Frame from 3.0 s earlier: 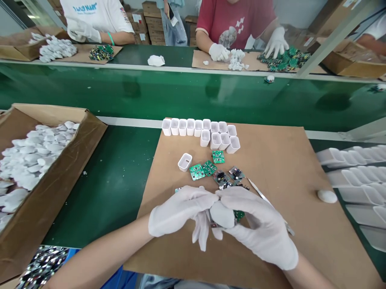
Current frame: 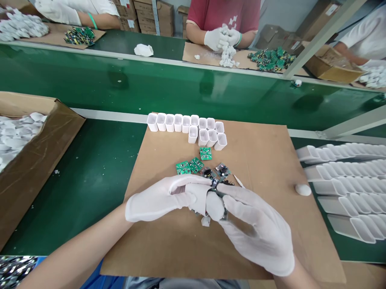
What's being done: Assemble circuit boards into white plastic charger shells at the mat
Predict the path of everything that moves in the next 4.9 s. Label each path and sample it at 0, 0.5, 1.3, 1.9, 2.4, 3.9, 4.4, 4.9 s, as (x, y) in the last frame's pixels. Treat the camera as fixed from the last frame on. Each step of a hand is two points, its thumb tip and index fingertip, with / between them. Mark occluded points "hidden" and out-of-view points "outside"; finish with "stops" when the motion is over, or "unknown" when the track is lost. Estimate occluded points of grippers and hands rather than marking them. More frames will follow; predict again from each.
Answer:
white plastic charger shell: (198, 198) (198, 198) (201, 197) (206, 200) (205, 204) (207, 213) (202, 210) (203, 209)
circuit board with white putty: (216, 206) (217, 203) (219, 203) (222, 209) (221, 212) (209, 216) (204, 214) (206, 211)
left hand: (199, 195)/(210, 183) (199, 195)/(211, 183) (198, 195)/(211, 182) (199, 197)/(211, 184) (199, 202)/(212, 187) (223, 236)/(223, 219) (217, 225)/(216, 224) (220, 224)/(218, 219)
right hand: (223, 207)/(221, 200) (222, 209)/(225, 199) (227, 206)/(226, 199) (230, 209)/(225, 216) (232, 211)/(225, 223) (210, 218)/(206, 209) (206, 216)/(199, 214) (208, 215)/(207, 202)

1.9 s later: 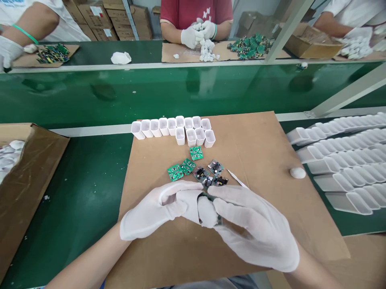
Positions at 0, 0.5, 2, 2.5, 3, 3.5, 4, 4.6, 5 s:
white plastic charger shell: (190, 206) (191, 210) (201, 219) (199, 217) (203, 215) (202, 214) (201, 217) (198, 215) (199, 219)
circuit board with white putty: (209, 211) (208, 215) (196, 221) (192, 219) (194, 216) (193, 216) (196, 218) (193, 216) (194, 220)
left hand: (187, 202)/(199, 186) (187, 207)/(200, 189) (209, 241)/(214, 220) (199, 231)/(208, 227) (206, 229)/(210, 220) (205, 228)/(211, 219) (206, 229)/(204, 223) (205, 221)/(210, 217) (203, 223)/(207, 222)
right hand: (219, 209)/(211, 219) (220, 211)/(210, 227) (197, 222)/(191, 215) (193, 221)/(187, 220) (197, 219)/(192, 207) (193, 220)/(190, 219) (197, 216)/(187, 221) (201, 214)/(189, 213) (199, 218)/(188, 221)

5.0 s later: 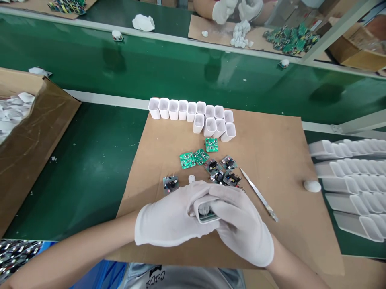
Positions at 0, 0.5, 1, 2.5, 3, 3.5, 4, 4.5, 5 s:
white plastic charger shell: (206, 210) (215, 209) (225, 194) (333, 98) stops
circuit board with white putty: (207, 211) (218, 210) hidden hidden hidden hidden hidden hidden hidden
circuit board with black components: (232, 179) (232, 179) (232, 179) (232, 179) (232, 179) (232, 179) (231, 178) (225, 186) (215, 176)
lump of white putty: (192, 180) (192, 180) (192, 180) (192, 180) (192, 180) (192, 180) (192, 180) (192, 180) (211, 180)
left hand: (216, 216)/(221, 216) (216, 233)/(231, 205) (206, 200)/(222, 176) unknown
right hand: (213, 210)/(201, 211) (214, 212)/(220, 202) (230, 193)/(209, 175) unknown

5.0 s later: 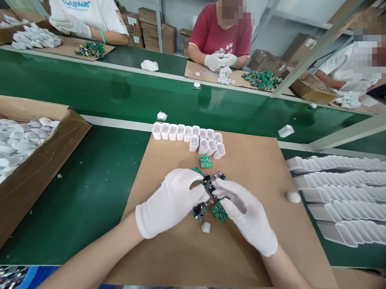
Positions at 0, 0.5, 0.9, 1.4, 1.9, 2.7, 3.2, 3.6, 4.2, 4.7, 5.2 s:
circuit board with black components: (209, 188) (211, 192) (210, 197) (206, 195) (205, 195) (204, 200) (208, 197) (206, 199) (208, 203) (210, 203) (210, 199)
lump of white putty: (206, 193) (225, 192) (242, 191) (239, 197) (233, 185) (221, 198) (213, 208) (209, 213) (211, 219) (211, 219) (211, 216)
left hand: (198, 191)/(196, 200) (209, 196)/(210, 185) (205, 198)/(206, 198) (210, 203)/(209, 185) (211, 192)/(211, 183) (210, 192)/(218, 186) (217, 204)/(219, 191) (216, 206)/(220, 196) (215, 212)/(219, 206) (216, 213)/(222, 211) (216, 206)/(219, 209)
right hand: (222, 199)/(216, 181) (239, 179)/(230, 170) (237, 183)/(227, 177) (232, 189)/(233, 195) (250, 179)/(229, 176) (214, 209)/(211, 205) (223, 220)/(217, 206) (210, 215)/(210, 208) (214, 216)/(221, 203) (215, 215)/(223, 207) (223, 206)/(221, 201)

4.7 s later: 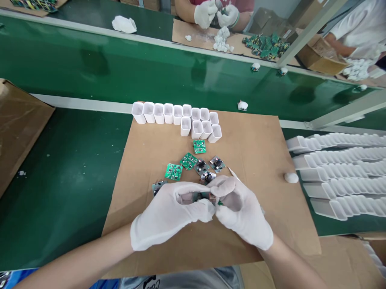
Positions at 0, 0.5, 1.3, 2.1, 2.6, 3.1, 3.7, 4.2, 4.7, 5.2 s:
circuit board with black components: (204, 197) (203, 194) (201, 201) (201, 206) (201, 204) (200, 200) (206, 207) (208, 208) (208, 211) (206, 212)
lump of white putty: (206, 210) (206, 207) (206, 205) (204, 206) (203, 202) (202, 197) (209, 202) (211, 205) (211, 208) (209, 210)
left hand: (211, 206)/(218, 203) (211, 199)/(214, 201) (198, 184)/(208, 205) (206, 197)/(206, 216) (205, 189)/(208, 206) (201, 185)/(209, 202) (212, 194)/(217, 211) (215, 203)/(222, 212) (215, 205)/(219, 212) (208, 197)/(224, 202)
right hand: (210, 211)/(220, 200) (220, 202)/(217, 194) (202, 212)/(203, 197) (200, 210)/(207, 208) (206, 209)/(202, 199) (203, 217)/(200, 184) (205, 210)/(209, 190) (201, 217)/(208, 195) (215, 217)/(214, 197) (201, 219)/(199, 199)

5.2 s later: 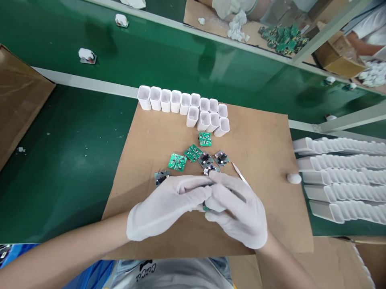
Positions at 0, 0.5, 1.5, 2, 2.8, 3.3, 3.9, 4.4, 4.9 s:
circuit board with black components: (212, 203) (206, 198) (215, 206) (218, 200) (217, 195) (217, 201) (210, 196) (210, 202) (212, 204)
lump of white putty: (215, 201) (211, 196) (218, 205) (219, 195) (217, 197) (219, 203) (213, 201) (210, 207) (208, 209)
left hand: (215, 189)/(232, 195) (216, 195)/(226, 210) (211, 193)/(231, 199) (216, 184)/(226, 184) (221, 191)/(220, 203) (223, 197)/(219, 205) (217, 204)/(209, 201) (223, 200)/(204, 218) (221, 204)/(206, 217)
right hand: (204, 209)/(207, 189) (207, 206)/(200, 185) unknown

